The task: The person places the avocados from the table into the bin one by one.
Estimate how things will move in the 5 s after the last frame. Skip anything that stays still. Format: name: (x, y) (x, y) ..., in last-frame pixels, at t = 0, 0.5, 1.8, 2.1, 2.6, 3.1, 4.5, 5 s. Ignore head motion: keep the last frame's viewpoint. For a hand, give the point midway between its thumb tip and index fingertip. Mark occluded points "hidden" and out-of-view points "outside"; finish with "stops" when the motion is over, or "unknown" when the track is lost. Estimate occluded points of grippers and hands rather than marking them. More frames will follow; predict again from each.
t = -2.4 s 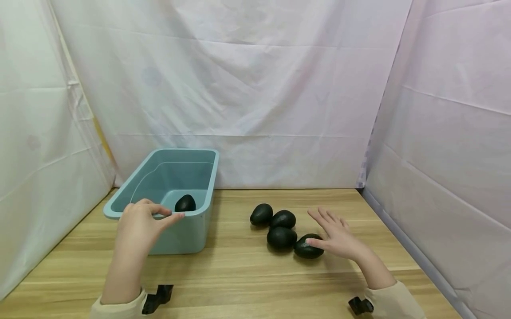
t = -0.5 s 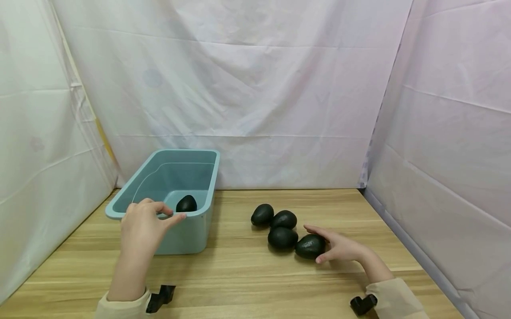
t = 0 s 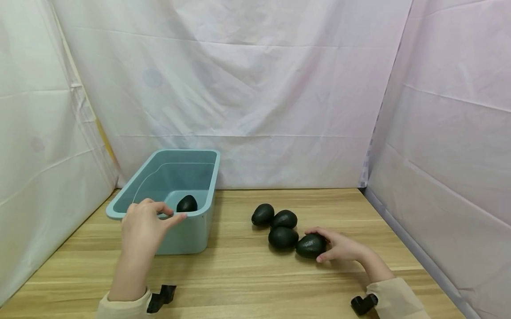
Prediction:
dark green avocado: (311, 246) (311, 246) (311, 239) (311, 238) (312, 236) (312, 235) (315, 231) (316, 229)
right hand: (313, 248) (312, 248) (312, 241) (312, 238) (313, 235) (314, 235) (316, 232) (318, 230)

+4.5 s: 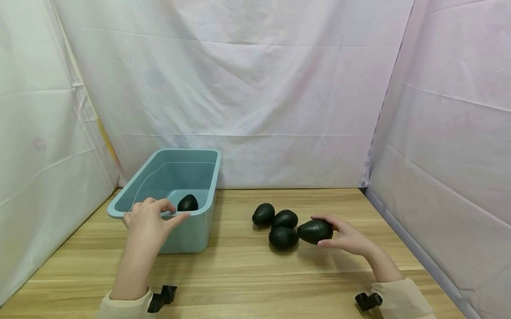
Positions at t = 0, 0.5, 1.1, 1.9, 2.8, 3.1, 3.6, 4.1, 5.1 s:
dark green avocado: (315, 231) (317, 229) (318, 223) (314, 211) (306, 206) (302, 205) (298, 205) (297, 204) (286, 198)
right hand: (317, 232) (318, 229) (319, 223) (315, 212) (306, 207) (303, 206) (298, 206) (297, 206) (287, 198)

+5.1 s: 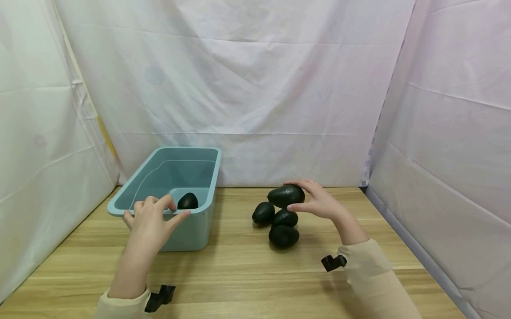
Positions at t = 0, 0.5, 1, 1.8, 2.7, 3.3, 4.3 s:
dark green avocado: (287, 197) (280, 192) (272, 189) (259, 186) (242, 181) (230, 175) (212, 177)
right hand: (287, 197) (281, 192) (272, 190) (258, 186) (240, 180) (229, 175) (210, 177)

